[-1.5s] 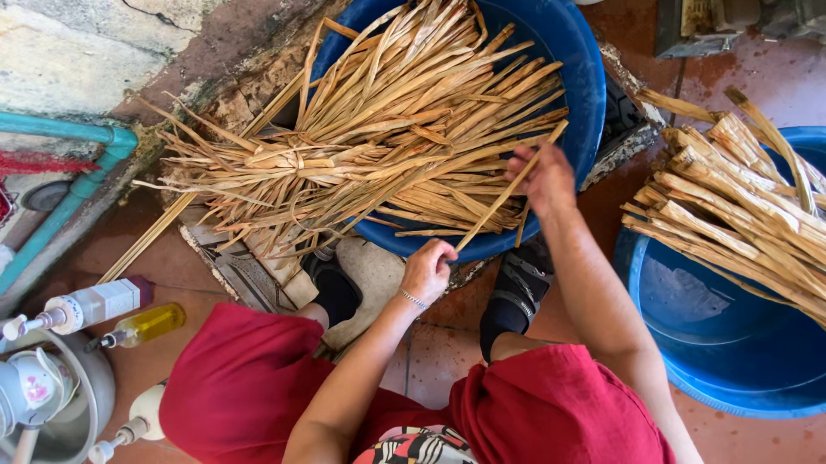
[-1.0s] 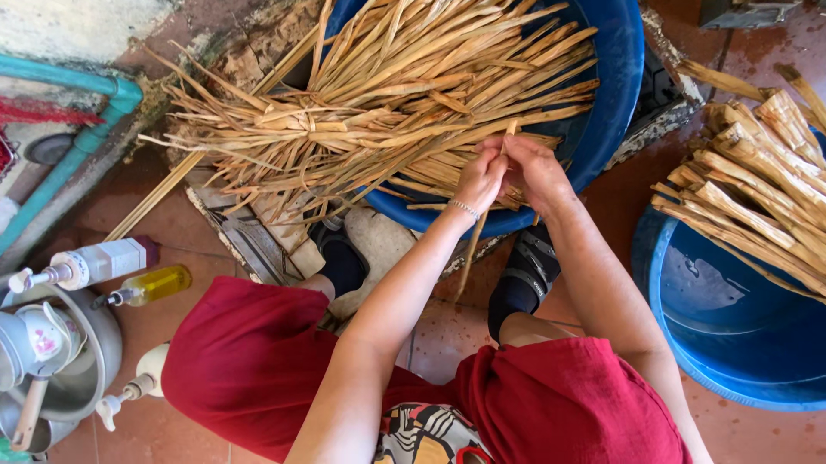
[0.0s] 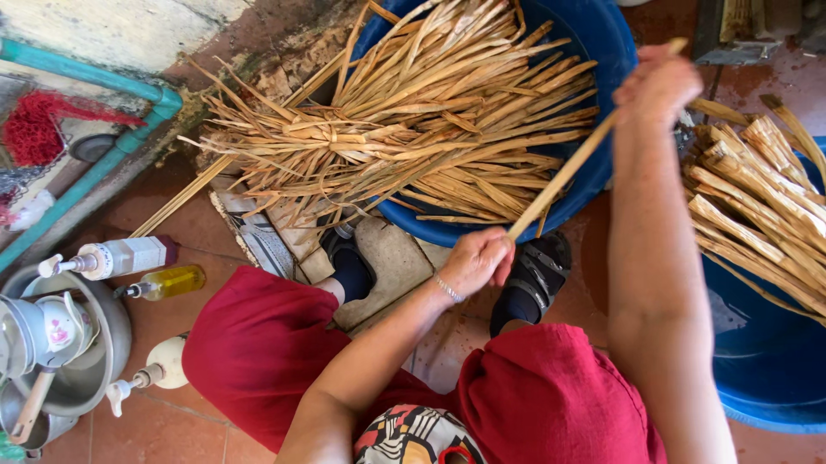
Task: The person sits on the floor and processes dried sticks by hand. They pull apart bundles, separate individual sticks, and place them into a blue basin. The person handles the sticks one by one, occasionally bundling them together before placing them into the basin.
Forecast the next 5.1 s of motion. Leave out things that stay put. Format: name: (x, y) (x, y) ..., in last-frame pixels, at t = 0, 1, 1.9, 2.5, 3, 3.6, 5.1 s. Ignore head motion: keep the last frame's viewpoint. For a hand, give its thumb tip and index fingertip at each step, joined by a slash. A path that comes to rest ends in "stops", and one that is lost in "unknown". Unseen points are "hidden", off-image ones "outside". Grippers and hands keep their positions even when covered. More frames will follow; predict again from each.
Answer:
small bunch of dried stalks: (574, 161) (510, 229) (568, 166) (649, 155) (663, 154) (627, 158) (530, 195)
left hand: (503, 246)/(503, 264) (484, 217)/(488, 216) (560, 179)/(553, 175) (624, 175)/(605, 170) (526, 209)/(515, 211) (441, 231)/(449, 223) (530, 136)/(530, 134)
right hand: (678, 49)/(651, 49) (525, 164)/(504, 174) (588, 131)/(565, 137) (756, 79)/(740, 92) (802, 32)/(772, 40) (790, 11)/(739, 22) (548, 112)/(525, 113)

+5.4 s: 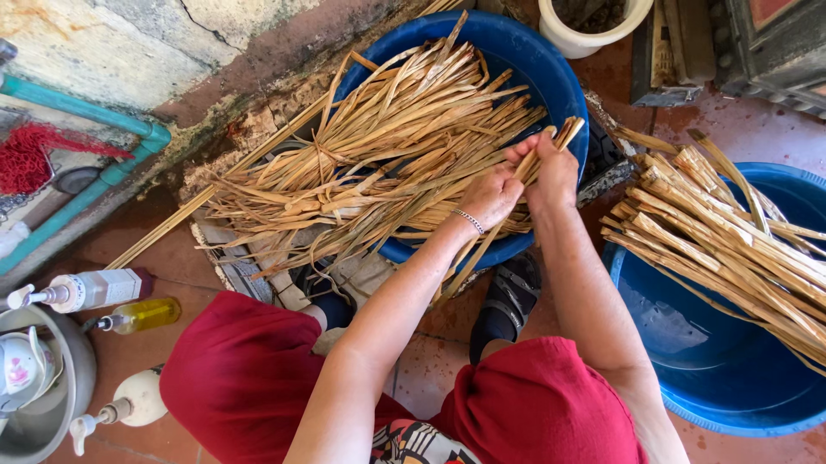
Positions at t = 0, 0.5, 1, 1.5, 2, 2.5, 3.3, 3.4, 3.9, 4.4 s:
small bunch of dried stalks: (516, 187) (557, 176) (584, 186) (593, 193) (549, 204) (527, 219) (570, 197) (594, 196) (606, 174) (619, 178)
left hand: (517, 181)/(516, 197) (531, 207)/(532, 228) (501, 260)/(502, 278) (457, 311)/(457, 326) (420, 211)/(417, 199) (512, 204)/(523, 195) (561, 210)/(549, 213) (559, 228)/(548, 226) (472, 262)/(468, 264) (426, 291)/(419, 297)
right hand: (549, 133)/(532, 141) (632, 90)/(614, 100) (696, 99)/(678, 92) (757, 89)/(728, 87) (623, 110)/(600, 125) (562, 158)/(546, 157) (641, 129)/(628, 127) (678, 114)/(665, 114) (752, 63)/(732, 59) (743, 49)/(725, 52)

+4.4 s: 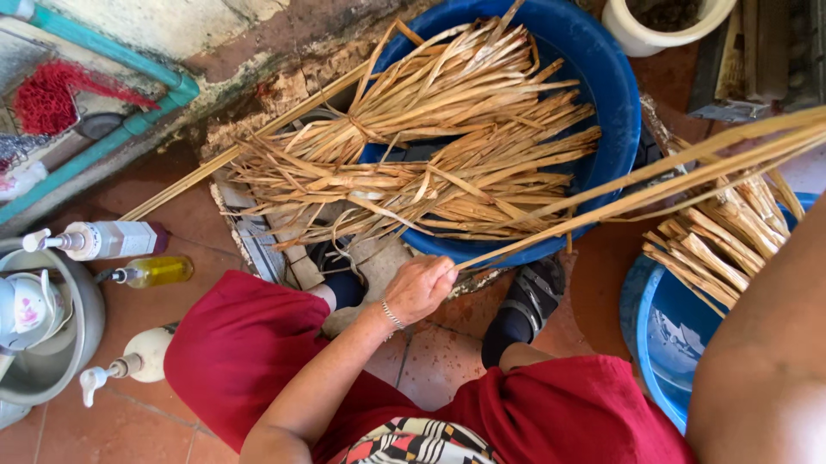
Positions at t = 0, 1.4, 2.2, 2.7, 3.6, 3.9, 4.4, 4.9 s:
small bunch of dried stalks: (678, 178) hidden hidden hidden (540, 233) (529, 221) (559, 193) (572, 182)
large bundle of dried stalks: (419, 184) (419, 184) (390, 181) (362, 110) (380, 162) stops
left hand: (450, 273)/(441, 277) (458, 189)/(439, 156) (412, 195)/(409, 183) (390, 116)/(411, 84) (468, 162)/(466, 160) (522, 194)/(522, 199) (553, 200)/(543, 203) (529, 231)/(528, 242)

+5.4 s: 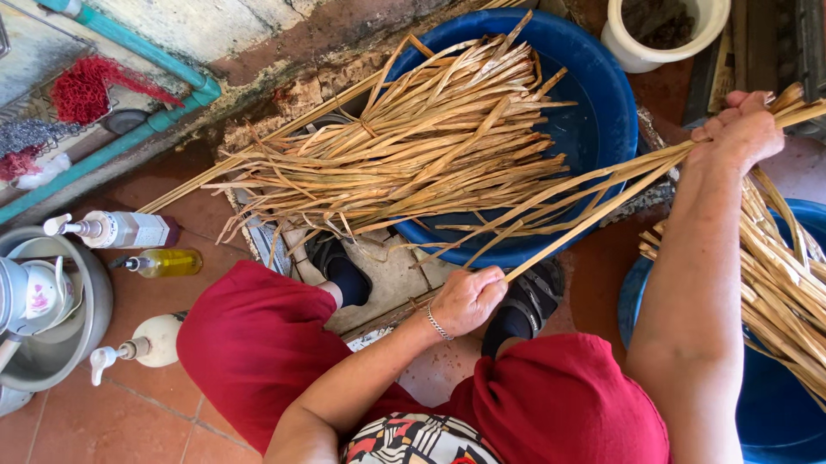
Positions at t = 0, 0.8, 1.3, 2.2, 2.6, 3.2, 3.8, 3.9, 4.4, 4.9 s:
small bunch of dried stalks: (619, 187) (572, 200) (552, 224) (548, 232) (542, 221) (541, 225) (548, 228) (548, 229) (533, 224) (566, 204)
left hand: (504, 282)/(499, 288) (457, 197)/(461, 180) (498, 219)/(504, 197) (488, 181)/(505, 143) (471, 165)/(475, 154) (473, 165)/(472, 154) (503, 196)/(507, 180) (507, 196)/(510, 183) (502, 178)/(504, 170) (478, 203)/(480, 202)
right hand: (770, 95)/(744, 99) (681, 125)/(654, 134) (593, 146)/(578, 149) (517, 189)/(519, 175) (515, 188)/(507, 189) (510, 190)/(501, 188) (513, 193)/(514, 193) (514, 193)/(516, 191) (518, 187)/(519, 177) (601, 139)/(599, 138)

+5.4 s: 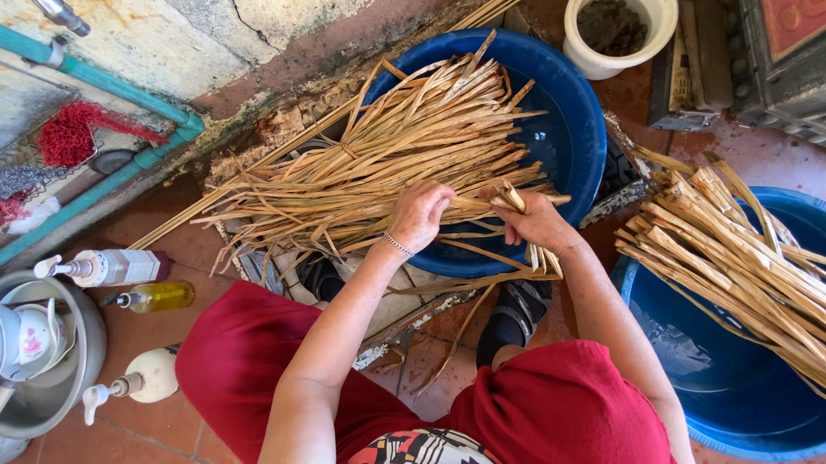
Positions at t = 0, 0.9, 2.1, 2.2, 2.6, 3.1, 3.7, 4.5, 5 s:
small bunch of dried stalks: (532, 245) (532, 239) (547, 228) (564, 227) (534, 229) (528, 228) (533, 216) (578, 176) (609, 177)
left hand: (450, 202)/(452, 194) (464, 198)/(459, 188) (473, 206)/(474, 200) (469, 208)/(469, 200) (477, 241)/(483, 225) (508, 204)/(506, 196) (521, 219)/(523, 235) (512, 246)/(514, 264) (503, 286)/(503, 303)
right hand: (493, 210)/(488, 192) (498, 211)/(501, 214) (541, 177)/(541, 163) (573, 163)/(563, 160) (537, 167)/(529, 172) (516, 183)/(514, 180) (557, 157)/(544, 165) (676, 71)/(659, 81) (772, 69)/(756, 77)

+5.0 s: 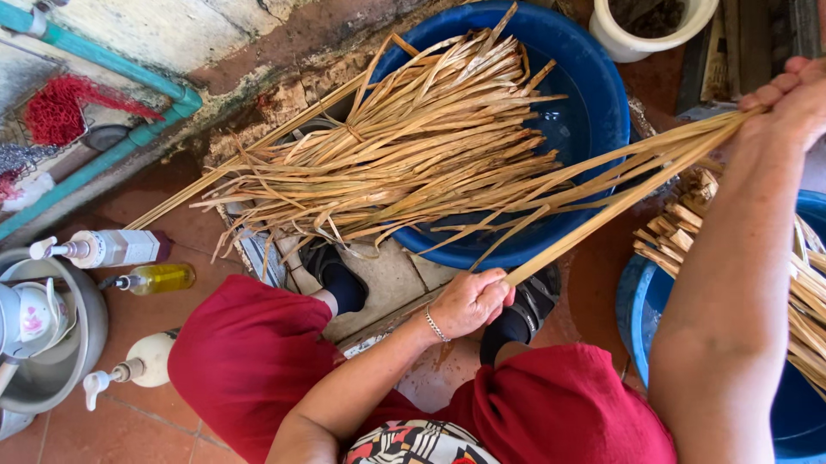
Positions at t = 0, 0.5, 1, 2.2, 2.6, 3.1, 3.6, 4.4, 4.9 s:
small bunch of dried stalks: (626, 174) (633, 170) (558, 223) (567, 181) (589, 183) (616, 178) (635, 181) (563, 209) (542, 201)
left hand: (507, 285)/(505, 302) (455, 237)/(462, 221) (466, 198)/(472, 182) (555, 197)/(554, 217) (549, 229)/(551, 248) (524, 265)/(524, 286) (471, 278)/(472, 284) (477, 209)/(480, 197) (526, 184)/(529, 190)
right hand: (814, 62)/(794, 70) (781, 72)/(748, 78) (585, 154)/(587, 157) (618, 120)/(601, 132) (680, 102)/(667, 107) (742, 91)/(729, 94) outside/(810, 98) (579, 154)/(574, 152) (545, 157)/(533, 155)

